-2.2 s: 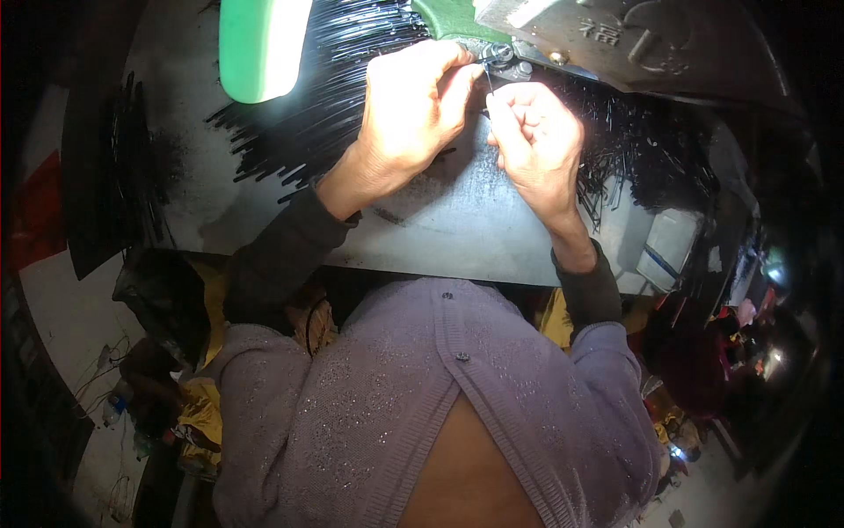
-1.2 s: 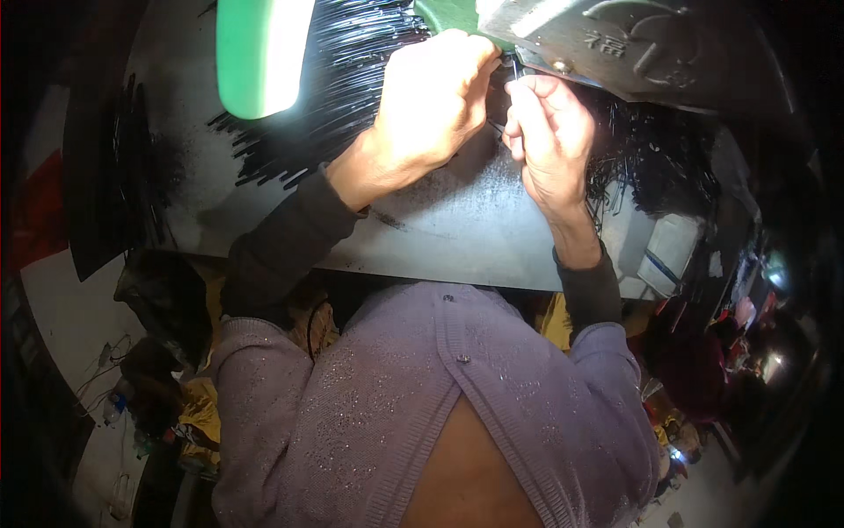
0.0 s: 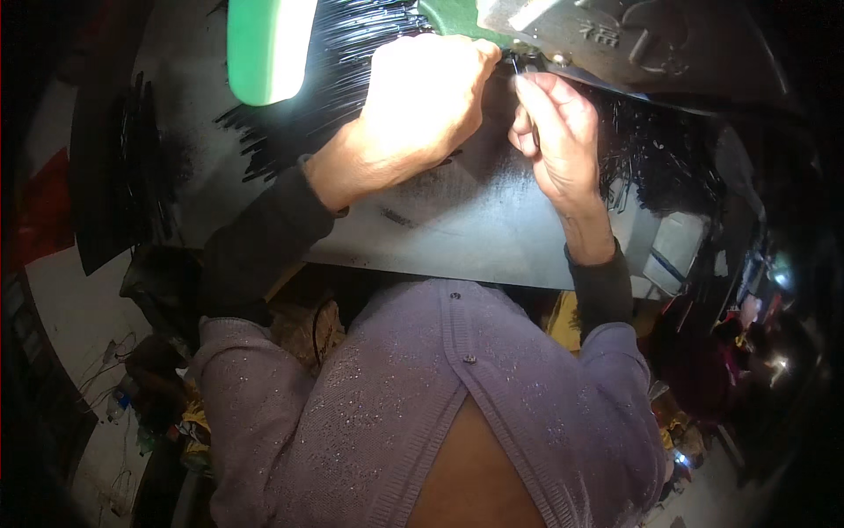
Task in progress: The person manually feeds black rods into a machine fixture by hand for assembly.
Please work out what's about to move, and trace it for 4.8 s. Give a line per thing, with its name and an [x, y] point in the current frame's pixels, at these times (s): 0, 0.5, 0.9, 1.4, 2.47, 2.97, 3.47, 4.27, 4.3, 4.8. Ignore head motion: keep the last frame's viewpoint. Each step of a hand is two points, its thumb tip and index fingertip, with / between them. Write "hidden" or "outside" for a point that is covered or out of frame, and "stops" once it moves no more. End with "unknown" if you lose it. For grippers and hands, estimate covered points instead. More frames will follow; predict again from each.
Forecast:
black channel rod: hidden [490, 186] [507, 203] [514, 193] [513, 192] [515, 193] [505, 189] [490, 211] [489, 211] [505, 143]
thin black wire link: [516, 69] hidden hidden hidden hidden hidden hidden hidden hidden [488, 123]
left hand: [481, 70]/[496, 53] [499, 286]/[501, 284] [525, 376]/[539, 373] [515, 362]/[522, 359] [535, 353]/[538, 359] [547, 371]/[548, 361] [530, 319]/[533, 310] [311, 30]/[317, 9] [309, 26]/[314, 5] [445, 81]/[461, 61]
right hand: [521, 82]/[512, 85] [489, 143]/[482, 163] [521, 167]/[506, 180] [532, 164]/[517, 179] [533, 167]/[515, 179] [534, 167]/[517, 177] [526, 170]/[509, 174] [515, 212]/[515, 204] [510, 218]/[508, 209] [485, 140]/[487, 134]

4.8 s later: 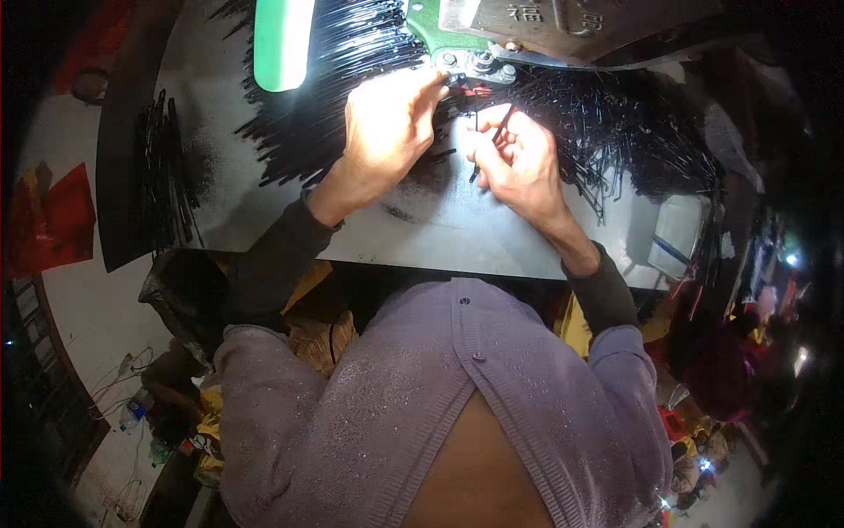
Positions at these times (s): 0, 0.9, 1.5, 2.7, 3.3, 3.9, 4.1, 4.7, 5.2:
black channel rod: [493, 140] [502, 115] [508, 106] [500, 115] [489, 115] stops
thin black wire link: [476, 123] [485, 86] [493, 79] [500, 77] [486, 80] hidden hidden hidden hidden
black channel rod: [451, 79] [470, 64] hidden [476, 56] [465, 63] [467, 62] [468, 62] [472, 59] [475, 61]
left hand: [434, 89]/[446, 69] [456, 81]/[463, 62] [453, 76]/[468, 49] [458, 73]/[465, 53] [453, 77]/[457, 60] unknown
right hand: [475, 138]/[476, 133] [479, 109]/[477, 105] [488, 101]/[483, 99] [487, 100]/[473, 108] [472, 101]/[459, 107] [484, 93]/[465, 101] stops

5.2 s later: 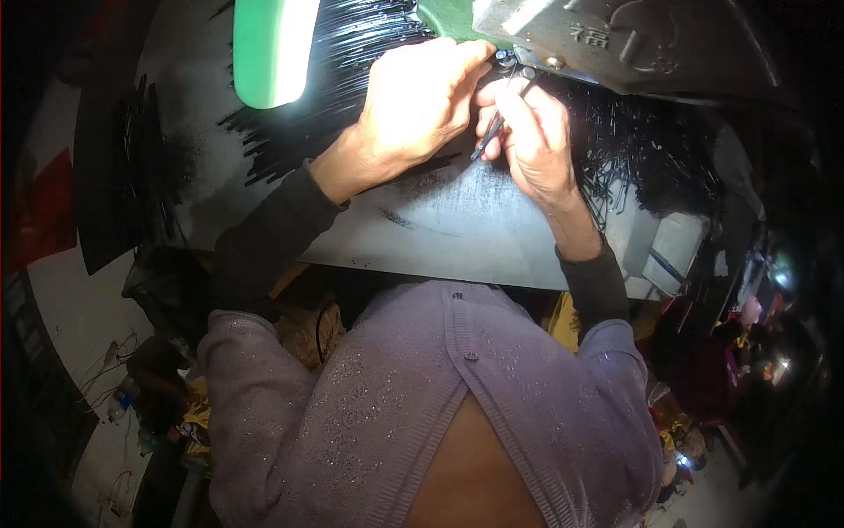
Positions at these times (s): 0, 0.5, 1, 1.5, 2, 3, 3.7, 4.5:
black channel rod: [504, 119] [502, 116] [475, 114] [465, 111] [465, 100] [475, 47] stops
black channel rod: [492, 58] [477, 73] [460, 91] [453, 83] [435, 93] [458, 42] [457, 44] [460, 48]
left hand: [474, 72]/[484, 52] [468, 83]/[486, 49] [438, 117]/[427, 136] [411, 112]/[414, 126] [406, 130]/[393, 157] [416, 30]/[449, 36] [423, 30]/[453, 39] [423, 45]/[460, 44]
right hand: [502, 93]/[480, 99] [499, 92]/[481, 102] [530, 90]/[495, 98] [511, 86]/[480, 90] [511, 77]/[474, 82] [596, 72]/[557, 59] stops

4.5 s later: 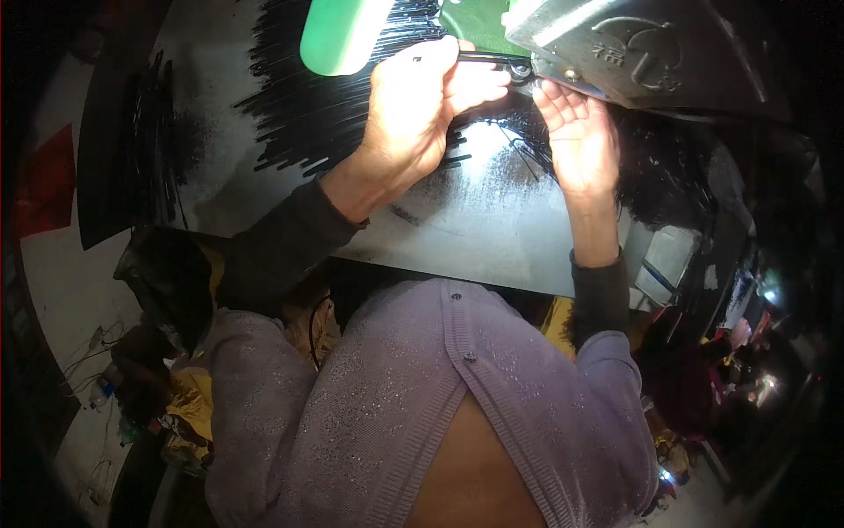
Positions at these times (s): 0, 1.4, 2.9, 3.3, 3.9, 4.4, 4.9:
black channel rod: [492, 59] [531, 94] [455, 184] [438, 180] [434, 186] [441, 178] [437, 180]
black channel rod: [477, 54] [510, 81] [452, 157] [446, 146] [447, 150] [459, 142] [452, 146]
long thin black rod with tip: hidden hidden [514, 108] [537, 191] [534, 180] [540, 177] [540, 186]
left hand: [446, 48]/[480, 50] [446, 53]/[464, 57] [493, 94]/[504, 100] [501, 92]/[501, 84] [507, 90]/[511, 67] stops
right hand: [596, 89]/[568, 75] [609, 119]/[569, 101] [522, 117]/[524, 112] [524, 93]/[518, 97] [524, 92]/[513, 94] [533, 86]/[522, 90] [533, 90]/[509, 128]

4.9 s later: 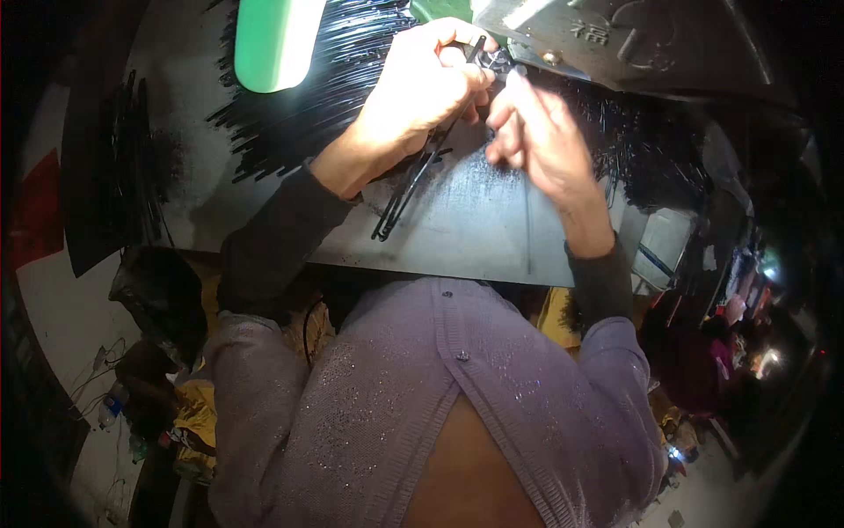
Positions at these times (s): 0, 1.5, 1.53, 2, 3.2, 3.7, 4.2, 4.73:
black channel rod: [419, 178] [458, 174] [457, 175] [456, 188] hidden hidden hidden hidden
black channel rod: [433, 143] [456, 132] [456, 132] [455, 142] hidden hidden hidden hidden
long thin black rod with tip: [527, 178] [497, 164] [497, 164] [505, 184] hidden hidden hidden hidden
black channel rod: hidden hidden hidden hidden hidden [404, 195] [449, 109] [474, 63]
thin black wire link: hidden hidden hidden hidden [487, 132] [499, 140] [493, 125] [487, 85]
left hand: [488, 78]/[493, 59] [505, 70]/[491, 60] [505, 69]/[492, 60] [500, 63]/[499, 68] [400, 171]/[408, 169] [415, 185]/[414, 183] [435, 125]/[440, 117] [460, 79]/[465, 63]
right hand: [514, 78]/[492, 119] [496, 98]/[483, 141] [497, 98]/[483, 141] [502, 112]/[478, 158] [502, 154]/[496, 136] [499, 157]/[497, 142] [488, 142]/[485, 133] [485, 107]/[486, 93]

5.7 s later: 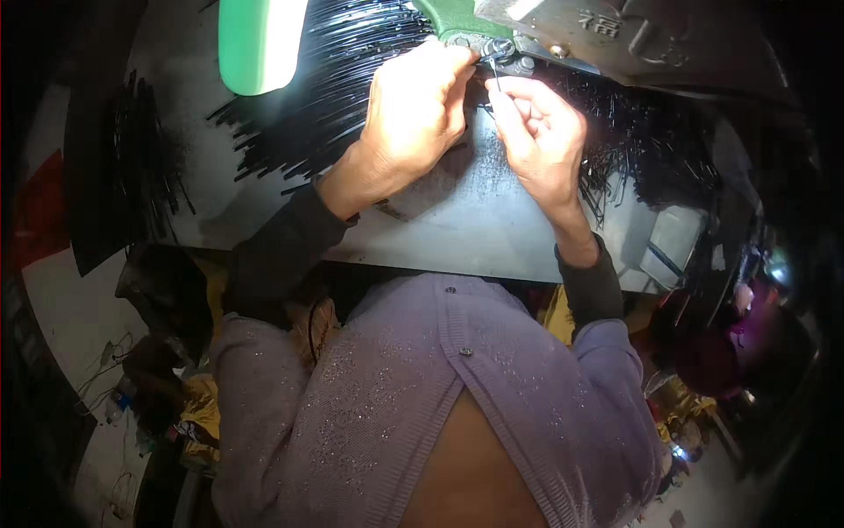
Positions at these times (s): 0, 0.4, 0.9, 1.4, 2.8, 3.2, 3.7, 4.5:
black channel rod: [480, 58] [489, 52] hidden hidden [497, 180] [498, 124] [499, 117] [511, 111]
thin black wire link: [496, 77] [504, 70] [510, 61] [520, 67] hidden [492, 90] [489, 85] [509, 74]
black channel rod: hidden hidden hidden hidden [443, 58] [459, 68] [462, 65] [490, 47]
left hand: [465, 71]/[473, 55] [472, 69]/[484, 53] [474, 62]/[489, 47] [470, 76]/[490, 52] [400, 83]/[448, 43] [422, 94]/[452, 56] [425, 95]/[455, 58] [445, 72]/[485, 42]
right hand: [494, 97]/[491, 89] [502, 91]/[497, 80] [506, 79]/[502, 71] [521, 82]/[513, 73] [504, 191]/[506, 182] [484, 112]/[483, 97] [481, 106]/[477, 92] [499, 91]/[493, 79]

